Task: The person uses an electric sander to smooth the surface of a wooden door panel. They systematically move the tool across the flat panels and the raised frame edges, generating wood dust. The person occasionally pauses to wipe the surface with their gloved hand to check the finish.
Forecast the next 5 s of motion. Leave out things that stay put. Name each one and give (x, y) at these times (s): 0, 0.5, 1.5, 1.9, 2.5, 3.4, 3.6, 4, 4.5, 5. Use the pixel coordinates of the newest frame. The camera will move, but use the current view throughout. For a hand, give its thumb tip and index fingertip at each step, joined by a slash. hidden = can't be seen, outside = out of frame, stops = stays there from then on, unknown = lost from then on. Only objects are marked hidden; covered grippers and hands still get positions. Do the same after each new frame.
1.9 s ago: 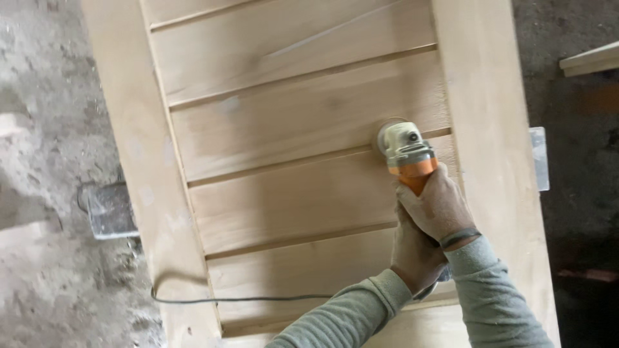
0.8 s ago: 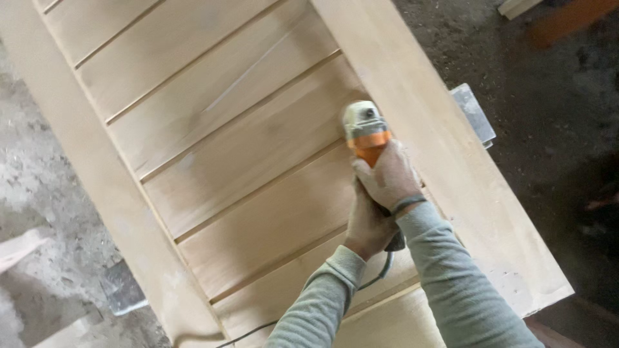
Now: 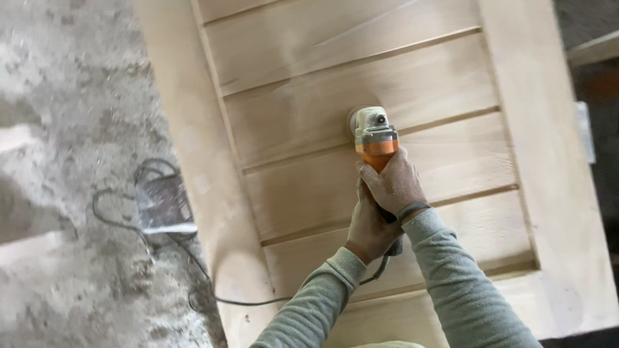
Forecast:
orange corded electric sander: (379, 155) (286, 155) (409, 142) (476, 137) (452, 136) (251, 165) (266, 155) (355, 144) (449, 135) (505, 113)
left hand: (417, 216)/(371, 170) (331, 201)/(292, 174) (477, 197)/(417, 165) (529, 201)/(464, 158) (503, 208)/(441, 155) (303, 207)/(271, 186) (323, 197)/(290, 177) (419, 196)/(373, 167) (512, 203)/(438, 162) (539, 192)/(465, 135)
right hand: (363, 165)/(390, 154) (273, 170)/(303, 153) (395, 159)/(424, 136) (460, 151)/(480, 140) (436, 149)/(461, 134) (247, 184)/(273, 163) (261, 175)/(288, 153) (345, 162)/(375, 139) (433, 153)/(459, 137) (482, 124)/(492, 118)

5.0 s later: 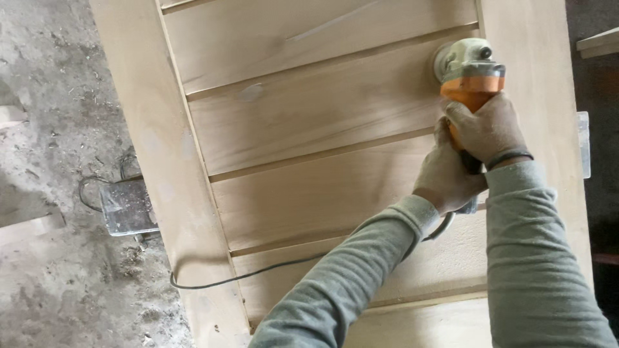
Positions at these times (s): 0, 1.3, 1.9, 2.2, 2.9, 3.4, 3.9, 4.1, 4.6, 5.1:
orange corded electric sander: (472, 95) (198, 139) (248, 128) (310, 122) (192, 133) (274, 118) (363, 104) (400, 103) (480, 105) (409, 124)
left hand: (502, 177)/(434, 118) (245, 187)/(205, 159) (296, 176)/(247, 147) (347, 185)/(295, 144) (239, 179)/(197, 153) (331, 164)/(286, 141) (427, 166)/(361, 130) (463, 170)/(391, 129) (522, 190)/(456, 131) (444, 207)/(389, 147)
right hand: (449, 107)/(461, 101) (188, 154)/(224, 136) (243, 142)/(276, 122) (305, 135)/(334, 120) (188, 149)/(221, 132) (264, 136)/(297, 117) (353, 123)/(384, 104) (387, 121)/(420, 103) (464, 119)/(493, 107) (393, 137)/(415, 132)

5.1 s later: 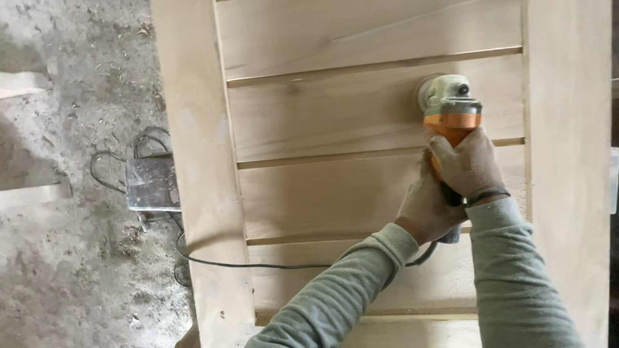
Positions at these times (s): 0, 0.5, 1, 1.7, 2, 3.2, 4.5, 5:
orange corded electric sander: (453, 128) (327, 133) (294, 152) (529, 158) (524, 167) (274, 144) (303, 230) (285, 174)
left hand: (485, 208)/(430, 148) (368, 191)/(318, 151) (358, 197)/(316, 175) (581, 234)/(513, 179) (563, 249)/(503, 182) (303, 207)/(268, 162) (328, 293)/(295, 244) (317, 237)/(288, 199)
right hand: (435, 139)/(454, 138) (316, 145)/(345, 132) (288, 171)/(315, 151) (509, 169)/(532, 160) (505, 176)/(533, 171) (262, 154)/(297, 145) (292, 240)/(318, 228) (271, 189)/(302, 178)

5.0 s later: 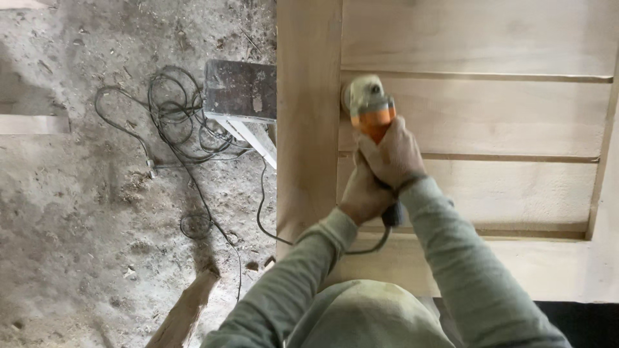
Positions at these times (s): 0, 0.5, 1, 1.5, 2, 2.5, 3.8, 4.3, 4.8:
orange corded electric sander: (375, 123) (400, 190) (486, 203) (559, 217) (559, 137) (546, 192) (406, 171) (412, 163) (497, 179)
left hand: (408, 186)/(370, 150) (444, 249)/(431, 224) (527, 261)/(519, 244) (593, 291)/(555, 237) (552, 213)/(533, 158) (549, 268)/(533, 207) (435, 234)/(417, 209) (450, 219)/(439, 197) (529, 248)/(519, 221)
right hand: (361, 136)/(389, 129) (387, 201)/(413, 191) (472, 214)/(498, 200) (545, 223)/(566, 218) (543, 145)/(561, 146) (533, 199)/(553, 195) (395, 183)/(421, 175) (404, 178)/(431, 164) (481, 187)/(509, 179)

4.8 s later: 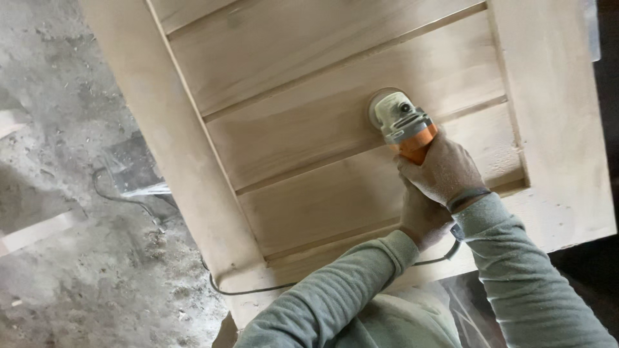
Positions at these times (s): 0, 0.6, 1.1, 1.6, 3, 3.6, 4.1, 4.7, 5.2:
orange corded electric sander: (416, 144) (474, 109) (400, 128) (304, 150) (486, 91) (378, 108) (272, 148) (425, 93) (474, 126)
left hand: (471, 203)/(454, 178) (508, 186)/(456, 137) (441, 196)/(397, 147) (356, 193)/(335, 172) (519, 168)/(472, 121) (429, 172)/(382, 131) (335, 178)/(310, 161) (490, 153)/(449, 127) (508, 203)/(450, 143)
right hand: (398, 161)/(430, 139) (448, 121)/(480, 108) (384, 141)/(411, 124) (295, 167)/(321, 146) (463, 103)/(498, 96) (363, 126)/(388, 110) (268, 170)/(292, 147) (407, 112)/(429, 92) (448, 131)/(469, 119)

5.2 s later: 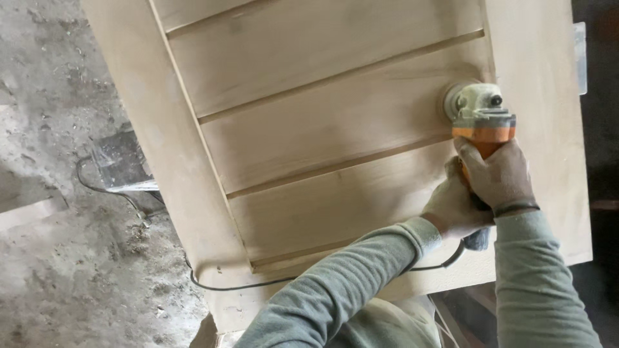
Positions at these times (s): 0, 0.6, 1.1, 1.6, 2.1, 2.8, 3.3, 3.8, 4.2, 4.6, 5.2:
orange corded electric sander: (484, 141) (369, 163) (304, 170) (460, 137) (308, 145) (295, 143) (259, 130) (258, 174) (304, 200) (377, 183) (270, 163)
left hand: (510, 218)/(456, 156) (400, 226)/(360, 177) (355, 212)/(348, 199) (473, 216)/(429, 156) (343, 200)/(305, 161) (332, 193)/(295, 159) (290, 188)/(258, 149) (294, 226)/(262, 188) (352, 251)/(319, 214) (407, 248)/(367, 196) (322, 206)/(299, 179)
right hand: (459, 144)/(478, 135) (351, 171)/(375, 158) (293, 186)/(317, 161) (439, 139)/(452, 139) (296, 158)/(319, 144) (282, 156)/(304, 134) (254, 145)/(281, 130) (248, 188)/(271, 170) (288, 214)/(315, 192) (358, 193)/(383, 181) (262, 180)/(289, 158)

